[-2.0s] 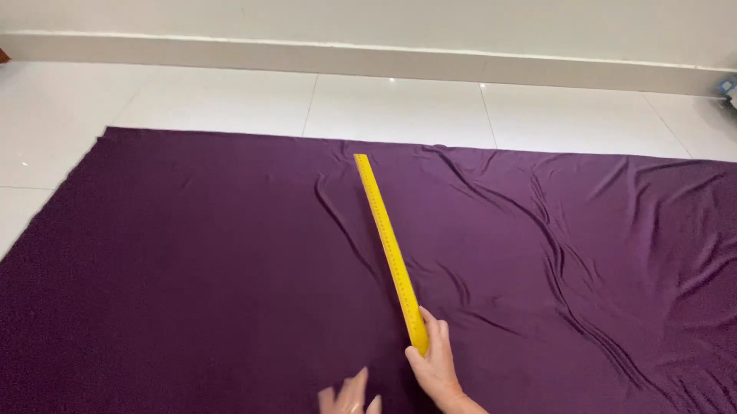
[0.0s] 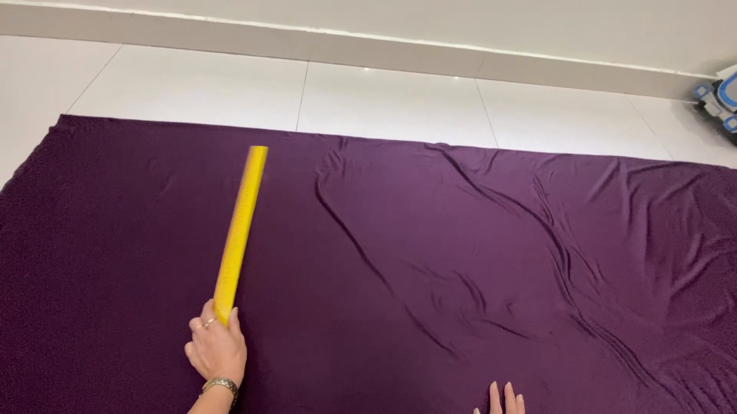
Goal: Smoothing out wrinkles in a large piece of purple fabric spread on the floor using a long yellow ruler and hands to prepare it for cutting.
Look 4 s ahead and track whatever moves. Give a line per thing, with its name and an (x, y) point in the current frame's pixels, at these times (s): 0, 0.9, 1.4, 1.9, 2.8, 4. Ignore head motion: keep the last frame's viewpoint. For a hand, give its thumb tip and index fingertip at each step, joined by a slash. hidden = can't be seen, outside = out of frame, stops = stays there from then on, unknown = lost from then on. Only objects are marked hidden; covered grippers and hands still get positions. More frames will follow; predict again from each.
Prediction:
long yellow ruler: (238, 236) (339, 310) (342, 288) (423, 304) (469, 340) (382, 315)
left hand: (233, 311)/(209, 302) (298, 413)/(280, 382) outside/(369, 405) outside/(393, 413) outside/(307, 382) outside/(307, 381)
right hand: (477, 404)/(494, 387) (479, 406)/(501, 379) outside/(391, 391) outside/(463, 413) outside outside/(394, 409)

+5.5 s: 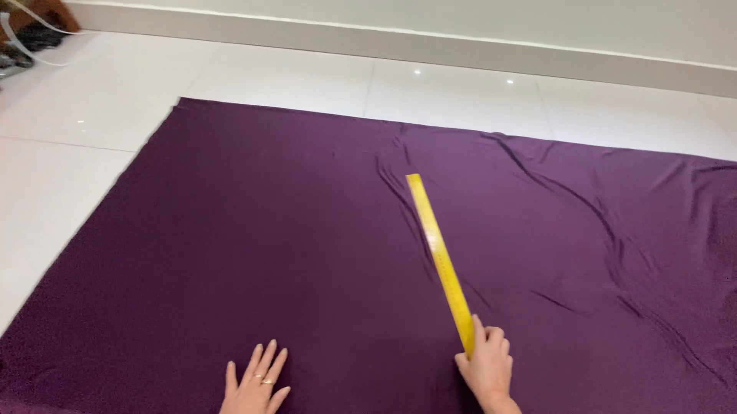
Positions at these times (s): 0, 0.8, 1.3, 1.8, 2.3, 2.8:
long yellow ruler: (442, 260) (444, 255) (444, 253) (435, 249) (383, 259) (427, 258)
right hand: (466, 356)/(477, 316) (466, 349)/(474, 318) (463, 351)/(470, 320) (456, 341)/(459, 309) (422, 355)/(418, 322) (456, 358)/(456, 323)

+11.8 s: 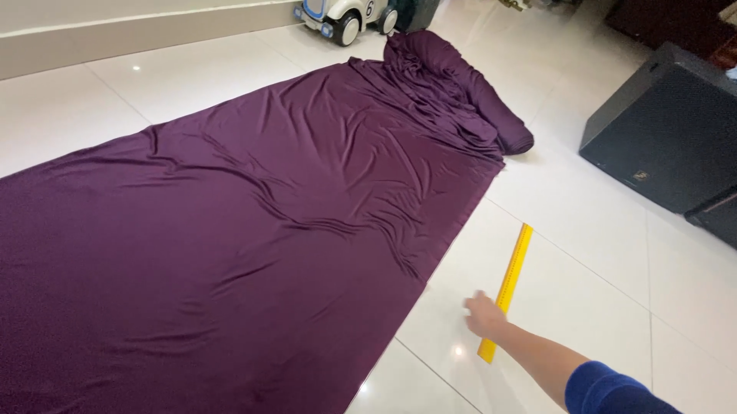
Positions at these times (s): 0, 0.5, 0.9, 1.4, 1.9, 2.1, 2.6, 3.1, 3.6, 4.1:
large purple fabric: (219, 253) (191, 272) (196, 281) (166, 302) (153, 311) (155, 304) (148, 306) stops
right hand: (470, 318)/(466, 310) (354, 401)/(338, 377) (347, 378)/(338, 372) (306, 328)/(305, 327) (309, 370)/(284, 355) (308, 406)/(287, 381) (331, 381)/(315, 353) (335, 367)/(322, 339) (352, 340)/(351, 311) (338, 350)/(327, 326)

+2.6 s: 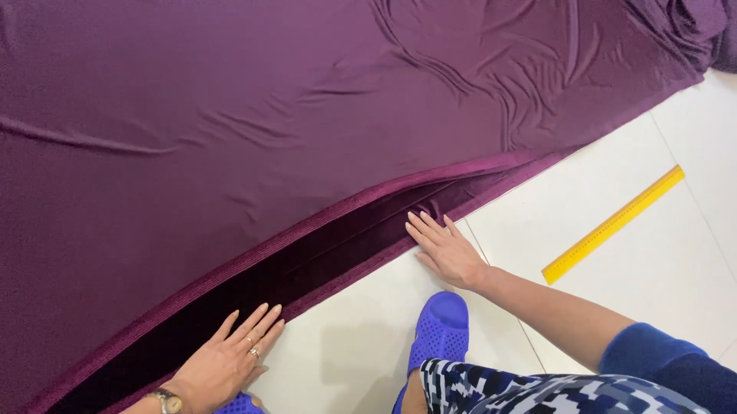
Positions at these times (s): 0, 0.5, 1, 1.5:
left hand: (263, 367)/(279, 323) (246, 375)/(257, 331) (226, 371)/(251, 339) (231, 378)/(251, 339)
right hand: (418, 255)/(410, 224) (426, 245)/(422, 215) (450, 228)/(458, 201) (435, 232)/(431, 204)

